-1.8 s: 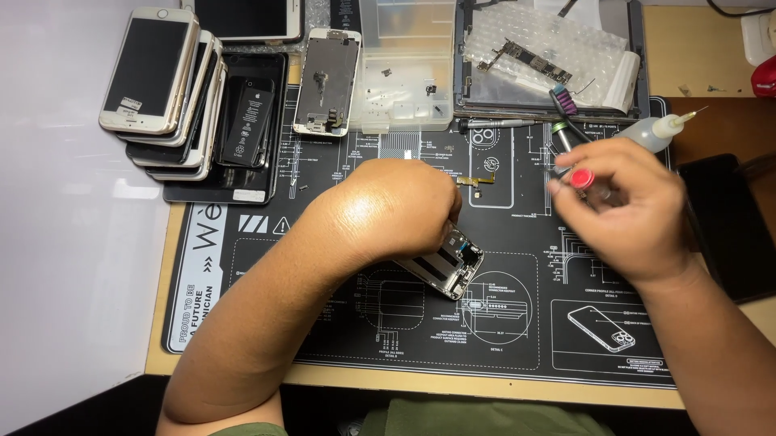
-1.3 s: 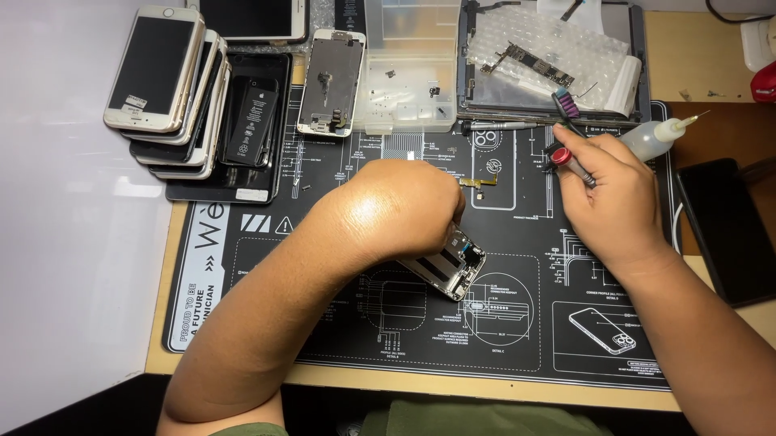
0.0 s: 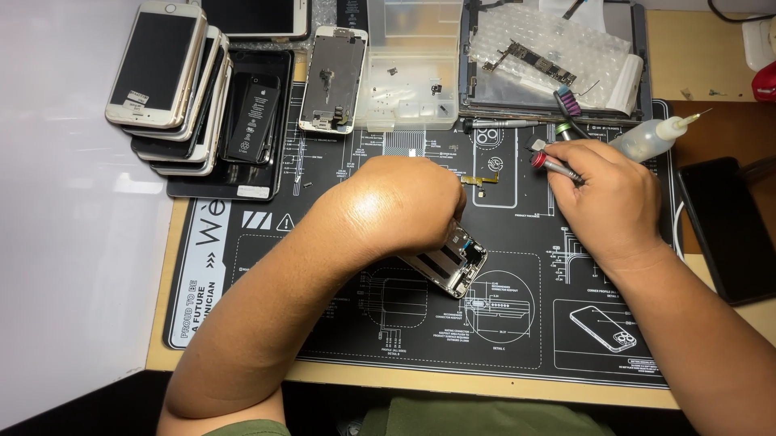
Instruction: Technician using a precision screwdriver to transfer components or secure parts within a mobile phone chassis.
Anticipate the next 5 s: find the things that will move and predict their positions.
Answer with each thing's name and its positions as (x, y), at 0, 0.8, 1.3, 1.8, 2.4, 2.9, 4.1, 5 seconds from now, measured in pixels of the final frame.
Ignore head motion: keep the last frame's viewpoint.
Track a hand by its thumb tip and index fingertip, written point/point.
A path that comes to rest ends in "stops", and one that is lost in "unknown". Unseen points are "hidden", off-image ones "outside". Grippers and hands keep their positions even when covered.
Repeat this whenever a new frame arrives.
silver precision screwdriver with red cap: (559, 168) (592, 159) (600, 190) (547, 223) (540, 226) (607, 169) (584, 175) (589, 173)
left hand: (434, 221)/(432, 231) (446, 219)/(439, 228) (443, 219)/(438, 227) (439, 220)/(434, 226) (441, 215)/(423, 225) (418, 226)/(410, 238) (408, 237)/(414, 239) (408, 234)/(414, 233)
right hand: (561, 166)/(549, 148) (594, 159)/(578, 156) (588, 192)/(573, 180) (546, 221)/(535, 223) (532, 219)/(525, 226) (619, 160)/(609, 155) (562, 170)/(557, 167) (572, 170)/(558, 177)

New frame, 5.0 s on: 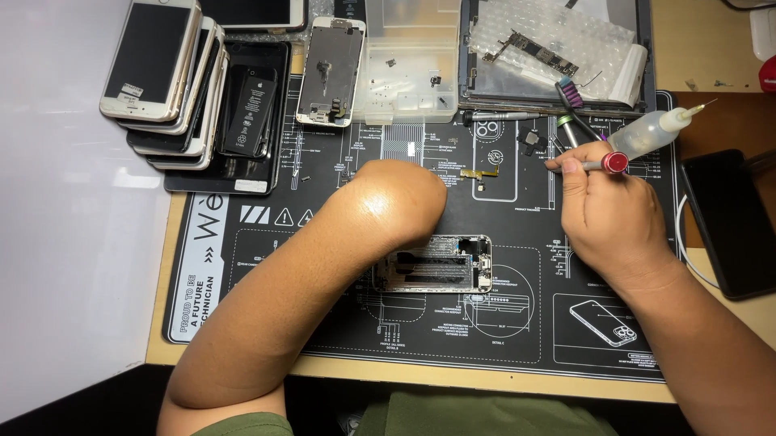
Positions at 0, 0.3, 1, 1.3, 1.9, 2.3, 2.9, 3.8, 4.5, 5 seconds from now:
silver precision screwdriver with red cap: (589, 166) (602, 163) (616, 166) (584, 190) (535, 213) (526, 217) (525, 213) (533, 203) (522, 206) (521, 206)
open silver phone chassis: (433, 263) (432, 263) (440, 258) (440, 258) (440, 257) (440, 259) (439, 264) (422, 236) stops
left hand: (407, 229)/(412, 228) (408, 232)/(415, 224) (410, 226)/(413, 228) (408, 226)/(413, 225) (415, 206)/(414, 211) (423, 203)/(421, 210) (418, 210)/(419, 216) (572, 346)/(558, 345) (567, 344)/(564, 340) (567, 341)/(555, 348)
right hand: (573, 163)/(559, 171) (586, 156)/(571, 159) (590, 158)/(604, 144) (552, 196)/(649, 140) (519, 223)/(560, 172) (521, 229)/(548, 183) (523, 221)/(546, 173) (527, 215)/(566, 176) (512, 221)/(542, 186) (515, 216)/(547, 179)

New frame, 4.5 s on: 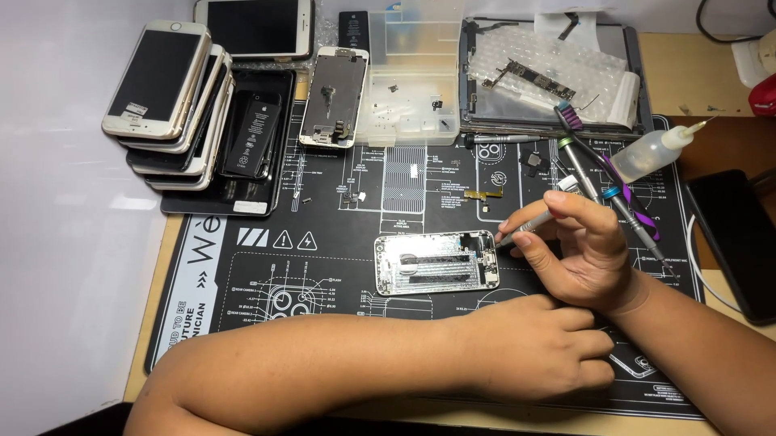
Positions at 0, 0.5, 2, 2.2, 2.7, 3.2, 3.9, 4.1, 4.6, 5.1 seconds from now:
silver precision screwdriver with red cap: (533, 223) (533, 223) (519, 236) (519, 236) (518, 236) (517, 225) (519, 217) stops
left hand: (589, 375)/(585, 371) (588, 371)/(576, 380) (521, 334)/(513, 296) (526, 331)/(515, 294) (503, 309)/(495, 271) (506, 302)/(497, 266) (546, 330)/(554, 294) (573, 365)/(572, 340) (560, 358)/(572, 347) (574, 355)/(561, 354)
right hand: (523, 240)/(555, 200) (526, 235)/(560, 193) (503, 251)/(536, 223) (503, 251)/(534, 222) (501, 253)/(534, 222) (502, 241)/(534, 206) (507, 232)/(531, 195) (512, 232)/(519, 193) (506, 230)/(537, 183) (515, 235)/(538, 183)

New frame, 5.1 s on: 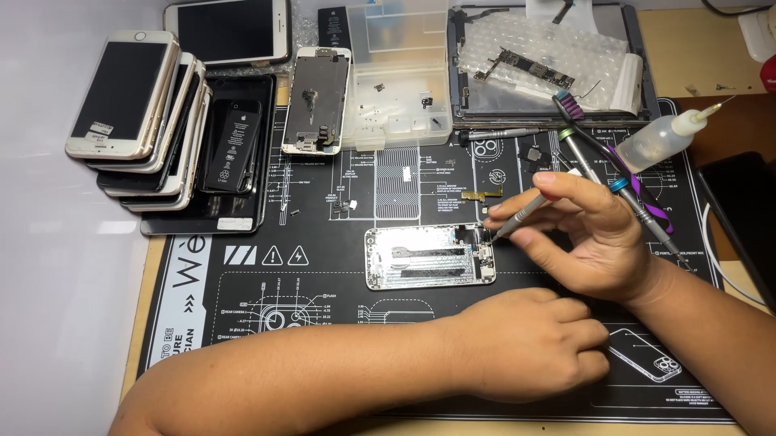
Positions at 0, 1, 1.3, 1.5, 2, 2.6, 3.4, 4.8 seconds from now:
silver precision screwdriver with red cap: (521, 214) (525, 212) (534, 210) (566, 191) (600, 147) (598, 150) (584, 222) (600, 243)
left hand: (589, 363)/(575, 362) (584, 391)/(600, 384) stops
right hand: (519, 239)/(542, 182) (519, 235)/(547, 177) (527, 233)/(565, 172) (555, 208)/(616, 159) (595, 154)/(637, 98) (578, 160)/(658, 82) (558, 209)/(545, 193) (535, 231)/(545, 221)

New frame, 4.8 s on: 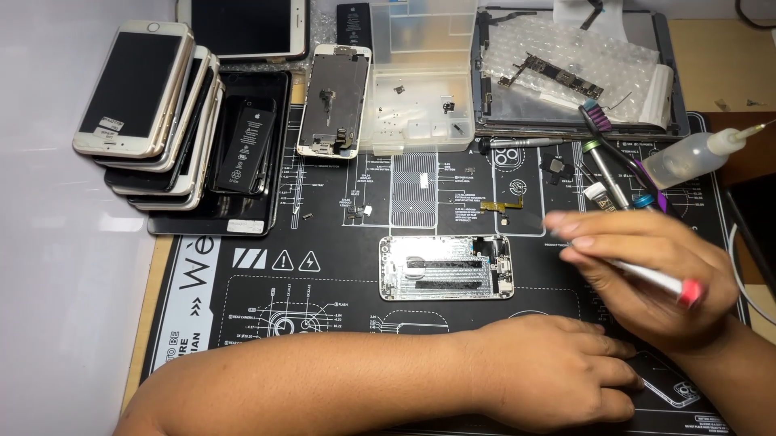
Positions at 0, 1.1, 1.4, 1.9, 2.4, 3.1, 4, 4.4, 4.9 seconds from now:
silver precision screwdriver with red cap: (637, 270) (548, 238) (546, 245) (540, 243) (533, 248) (535, 243) (543, 239) (546, 238) (623, 196)
right hand: (564, 252)/(577, 244) (527, 258)/(585, 205) (519, 275)/(584, 222) (520, 264)/(575, 227) (531, 265)/(562, 230) (537, 262)/(567, 221) (542, 258)/(585, 213) (531, 258)/(585, 210) (600, 209)/(687, 169)

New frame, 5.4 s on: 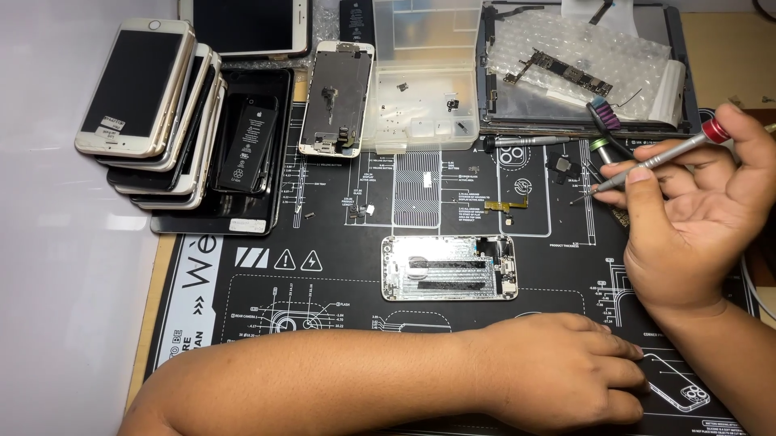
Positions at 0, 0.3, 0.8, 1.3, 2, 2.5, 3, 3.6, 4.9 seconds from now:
silver precision screwdriver with red cap: (655, 161) (643, 161) (638, 161) (627, 186) (607, 221) (642, 194) (662, 188) (668, 189) (646, 193)
right hand: (640, 167)/(726, 115) (634, 164)/(709, 111) (621, 163)/(697, 112) (593, 179)/(599, 193) (575, 207)/(573, 206) (606, 181)/(584, 192) (624, 175)/(603, 189) (632, 176)/(614, 183) (608, 181)/(595, 195)

